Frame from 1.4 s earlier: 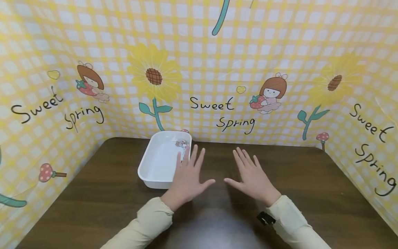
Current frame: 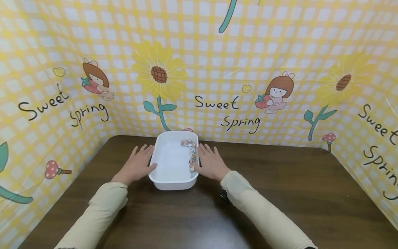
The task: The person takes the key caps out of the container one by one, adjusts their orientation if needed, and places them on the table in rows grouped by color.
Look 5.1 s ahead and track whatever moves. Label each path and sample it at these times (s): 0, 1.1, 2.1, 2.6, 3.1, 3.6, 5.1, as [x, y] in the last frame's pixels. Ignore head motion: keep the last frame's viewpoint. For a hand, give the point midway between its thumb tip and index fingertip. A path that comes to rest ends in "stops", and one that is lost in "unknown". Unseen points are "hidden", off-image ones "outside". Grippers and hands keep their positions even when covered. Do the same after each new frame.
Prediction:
white plastic container: [175, 160] [211, 166] [243, 172] [251, 177] stops
left hand: [150, 154] [185, 159] [214, 164] unknown
right hand: [189, 154] [224, 162] [256, 168] [264, 170] [267, 173] [267, 173] [270, 179]

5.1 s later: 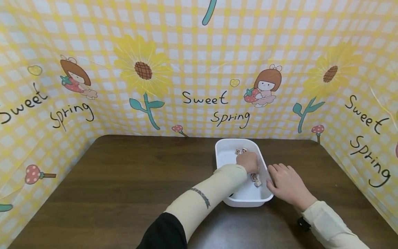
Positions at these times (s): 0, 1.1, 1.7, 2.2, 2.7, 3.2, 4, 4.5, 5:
beige keycap: hidden [256, 150] [199, 154] [178, 154] [167, 152] [162, 149] [158, 154] [152, 161] [150, 161]
left hand: [248, 167] [250, 154] [195, 154] [173, 153] [164, 150] [160, 149] [155, 155] [149, 160] [147, 161]

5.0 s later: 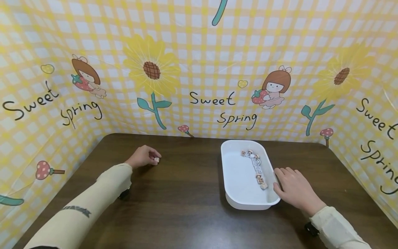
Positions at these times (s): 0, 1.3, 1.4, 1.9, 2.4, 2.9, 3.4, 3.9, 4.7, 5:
white keycap: hidden hidden hidden hidden hidden [257, 141] [236, 150] [212, 163] [170, 170] [155, 168]
left hand: [153, 160] [257, 148] [256, 151] [251, 160] [250, 160] [250, 142] [230, 150] [209, 164] [169, 172] [151, 167]

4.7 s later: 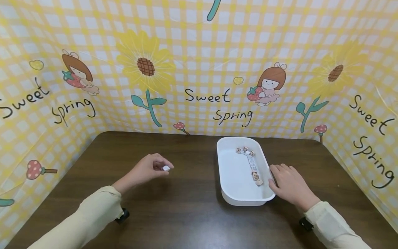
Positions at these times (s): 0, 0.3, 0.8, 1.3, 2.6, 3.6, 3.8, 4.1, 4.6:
white keycap: [166, 168] [150, 166] [149, 169] [148, 171] stops
left hand: [164, 170] [147, 166] [145, 168] [144, 171] [234, 134] [244, 158] [245, 159] [244, 157] [245, 148]

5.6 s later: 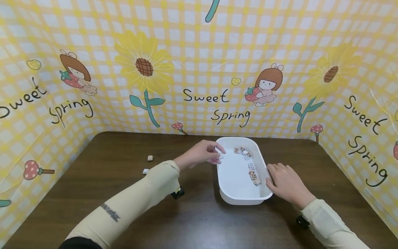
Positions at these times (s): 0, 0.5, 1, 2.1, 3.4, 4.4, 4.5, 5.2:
white keycap: [221, 156] [197, 160] [159, 149] [139, 171] stops
left hand: [216, 154] [194, 160] [156, 151] [135, 172] [238, 143] [244, 163] [244, 163] [244, 157]

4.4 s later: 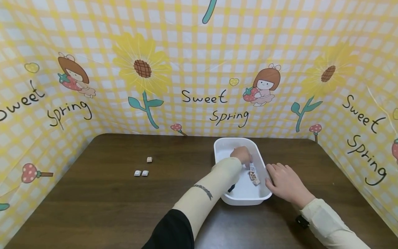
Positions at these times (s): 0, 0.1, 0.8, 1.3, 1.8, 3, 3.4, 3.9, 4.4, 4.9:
white keycap: hidden hidden hidden hidden [228, 162] [131, 166] [127, 171] stops
left hand: [243, 163] [243, 164] [243, 158] [246, 153] [222, 163] [130, 165] [123, 171] [124, 173] [125, 173] [147, 146]

